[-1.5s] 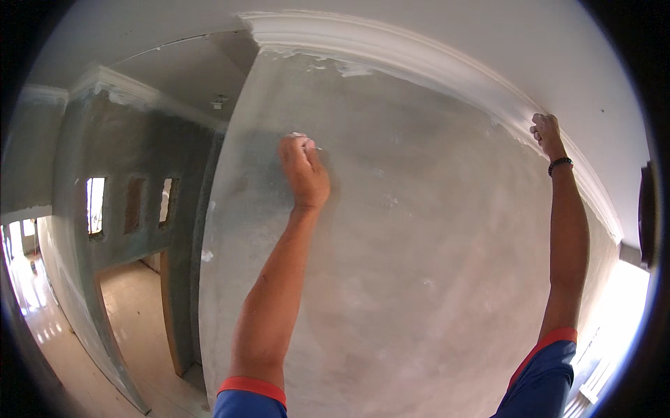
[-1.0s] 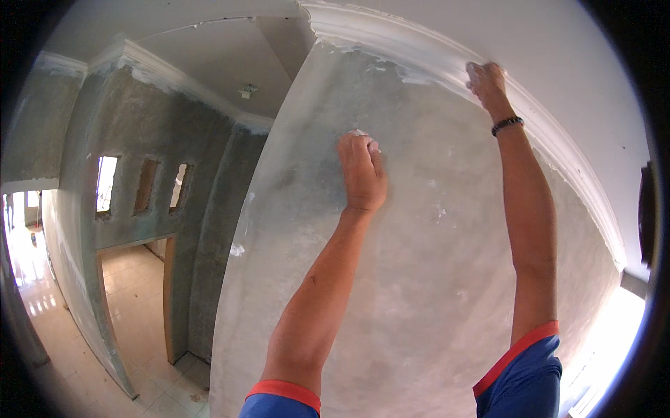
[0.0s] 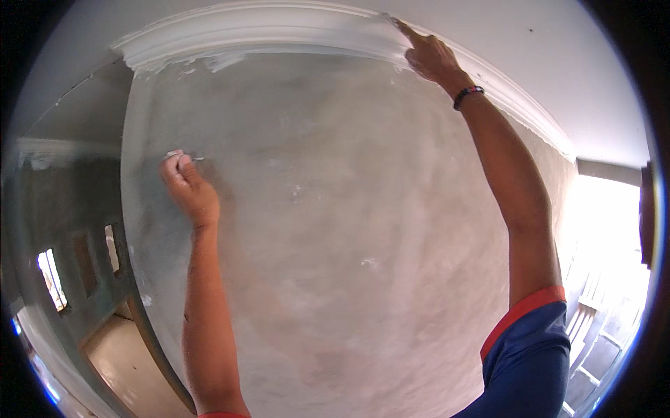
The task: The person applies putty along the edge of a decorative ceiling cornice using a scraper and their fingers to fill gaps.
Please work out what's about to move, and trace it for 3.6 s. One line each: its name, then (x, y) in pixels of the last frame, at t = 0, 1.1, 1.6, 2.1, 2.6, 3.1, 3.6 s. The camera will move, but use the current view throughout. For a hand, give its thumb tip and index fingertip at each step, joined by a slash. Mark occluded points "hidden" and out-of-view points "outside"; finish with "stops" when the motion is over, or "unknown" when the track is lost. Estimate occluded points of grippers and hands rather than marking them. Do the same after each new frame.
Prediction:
small thin metal scraper (nail-like): (195, 159) (185, 160) (185, 159) (191, 158) (196, 151) (186, 161) (180, 163)
left hand: (184, 157)/(184, 155) (173, 158)/(171, 157) (173, 157)/(171, 156) (178, 156)/(176, 153) (183, 149)/(183, 148) (174, 158)/(171, 156) (170, 160)/(168, 158)
right hand: (413, 51)/(396, 18) (468, 92)/(473, 76) (477, 103)/(476, 100) (418, 89)/(421, 91) (336, 74)/(327, 67) (490, 118)/(479, 98) (472, 96)/(469, 85)

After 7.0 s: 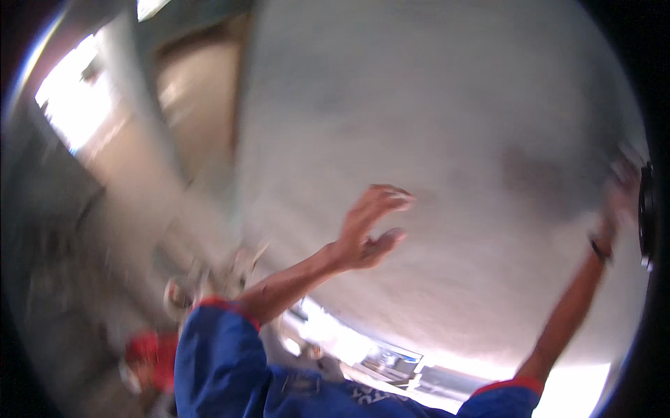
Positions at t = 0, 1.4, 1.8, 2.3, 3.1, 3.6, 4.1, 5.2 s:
left hand: (404, 230)/(409, 203) (563, 149)/(566, 120) (571, 166)/(573, 134) (598, 314)/(613, 306) (610, 319)/(620, 319) stops
right hand: (630, 158)/(624, 137) outside/(402, 416) outside (451, 406)/(454, 402) unknown

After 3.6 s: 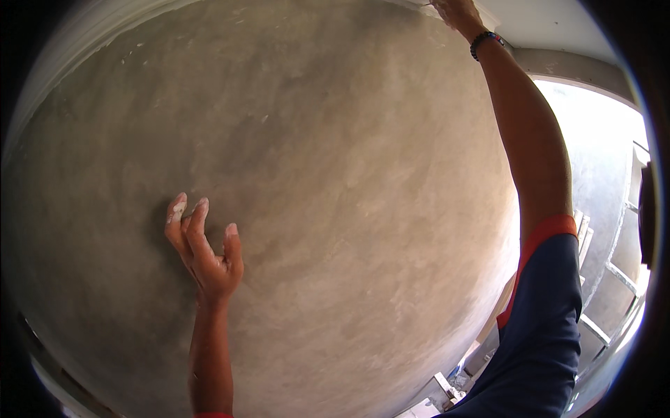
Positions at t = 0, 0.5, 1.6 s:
small thin metal scraper (nail-like): (427, 4) (423, 18) (302, 103)
left hand: (227, 227)/(202, 202) (227, 230)/(210, 207) (298, 114)/(295, 104)
right hand: (434, 4)/(436, 7) (435, 13)/(438, 11) (452, 39)/(454, 21)

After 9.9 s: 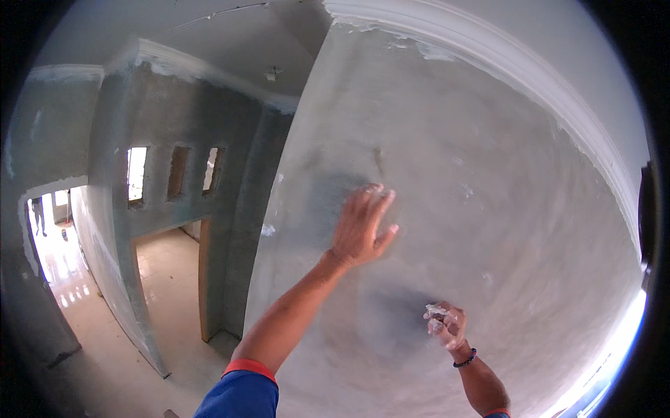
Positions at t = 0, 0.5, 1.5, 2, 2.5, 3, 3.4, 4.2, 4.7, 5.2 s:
small thin metal scraper (nail-like): (435, 311) hidden hidden hidden (347, 8) hidden hidden hidden hidden hidden
left hand: (393, 224)/(390, 190) (401, 231)/(401, 203) (399, 231)/(402, 208) (399, 232)/(403, 211) (403, 231)/(405, 210) stops
right hand: (436, 321)/(432, 309) (388, 60)/(391, 29) (391, 4)/outside (477, 37)/(465, 12) (333, 1)/outside (360, 14)/outside (368, 17)/outside (376, 18)/outside (374, 12)/outside (360, 6)/(359, 2)

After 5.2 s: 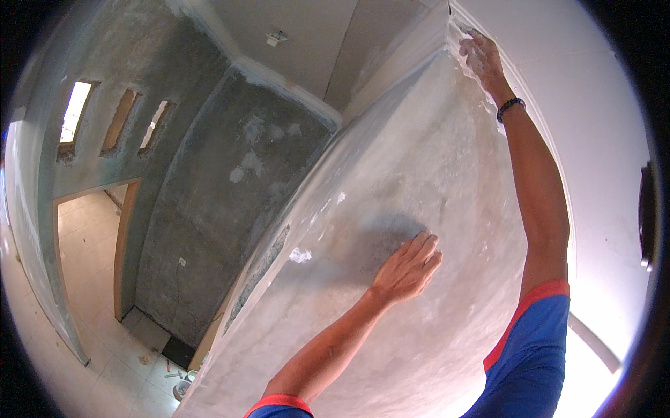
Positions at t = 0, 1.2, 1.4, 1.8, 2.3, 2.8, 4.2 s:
right hand: (457, 42)/(454, 35) (463, 27)/(466, 16) (462, 26)/(459, 11) (463, 33)/(455, 21) (470, 24)/(456, 6) (480, 46)/(465, 22) (456, 34)/(450, 21)

